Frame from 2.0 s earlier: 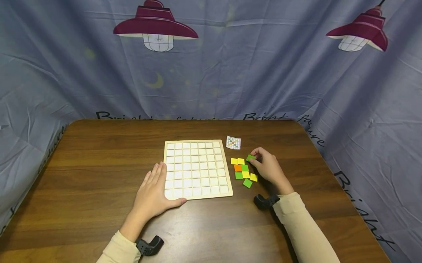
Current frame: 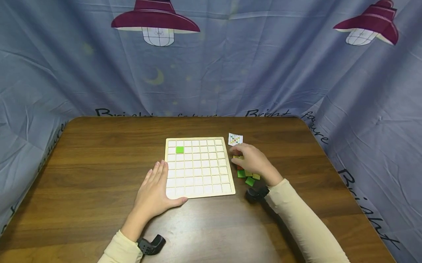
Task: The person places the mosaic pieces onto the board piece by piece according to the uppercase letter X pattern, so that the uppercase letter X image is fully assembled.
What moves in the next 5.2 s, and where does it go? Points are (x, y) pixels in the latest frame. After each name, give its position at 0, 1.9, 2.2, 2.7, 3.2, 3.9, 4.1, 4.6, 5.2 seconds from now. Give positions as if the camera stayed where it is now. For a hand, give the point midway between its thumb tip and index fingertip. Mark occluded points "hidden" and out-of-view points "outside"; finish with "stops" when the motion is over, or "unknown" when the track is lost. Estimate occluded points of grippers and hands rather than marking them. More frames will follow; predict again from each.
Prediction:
orange square tile: (239, 167) (239, 167) (239, 167) (239, 165) (241, 163) (207, 160) (200, 161) stops
right hand: (234, 157) (191, 157) (198, 154) (244, 163) (246, 163) (212, 160) (204, 162) (201, 164) (234, 165)

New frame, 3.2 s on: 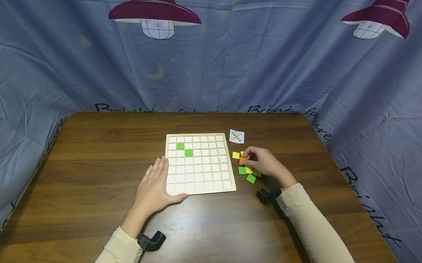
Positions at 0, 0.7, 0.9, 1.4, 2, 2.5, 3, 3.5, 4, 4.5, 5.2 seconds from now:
orange square tile: (243, 160) (208, 157) (200, 158) stops
green square tile: (242, 170) (242, 170) (242, 170) (242, 170) (242, 170) (242, 170) (238, 160) (212, 163) (206, 167) stops
right hand: (247, 161) (212, 157) (205, 159) (201, 161) (235, 163) (246, 171) (242, 161) (216, 164) (211, 167) (218, 171) (255, 181)

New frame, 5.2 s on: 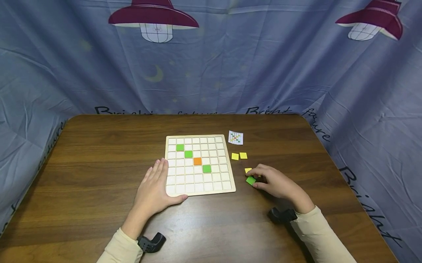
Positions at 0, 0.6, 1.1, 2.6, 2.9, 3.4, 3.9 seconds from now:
green square tile: (251, 180) (247, 180) (225, 176) (216, 177) stops
yellow square tile: (235, 156) (235, 156) (235, 156) (234, 156) (235, 155) (220, 147) (212, 146)
right hand: (254, 181) (250, 183) (229, 177) (239, 156) (240, 156) (225, 147) (217, 146)

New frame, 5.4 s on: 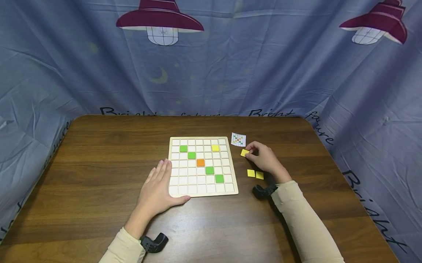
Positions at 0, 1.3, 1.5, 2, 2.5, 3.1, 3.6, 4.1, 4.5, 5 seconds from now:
yellow square tile: (245, 153) (208, 154) stops
yellow square tile: (251, 173) hidden hidden hidden (250, 174) (250, 171) (224, 163) (195, 166) (192, 168) (191, 171)
right hand: (251, 153) (212, 154) (213, 155) (225, 153) (251, 166) (252, 172) (225, 165) (197, 168) (193, 170) (194, 173)

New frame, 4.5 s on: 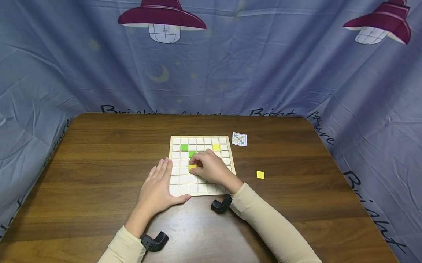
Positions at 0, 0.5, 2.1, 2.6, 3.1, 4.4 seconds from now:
yellow square tile: (260, 175) (260, 175) (257, 173) (234, 168) (200, 170) (184, 179)
right hand: (194, 169) (195, 173) (262, 176) (239, 169) (205, 170) unknown

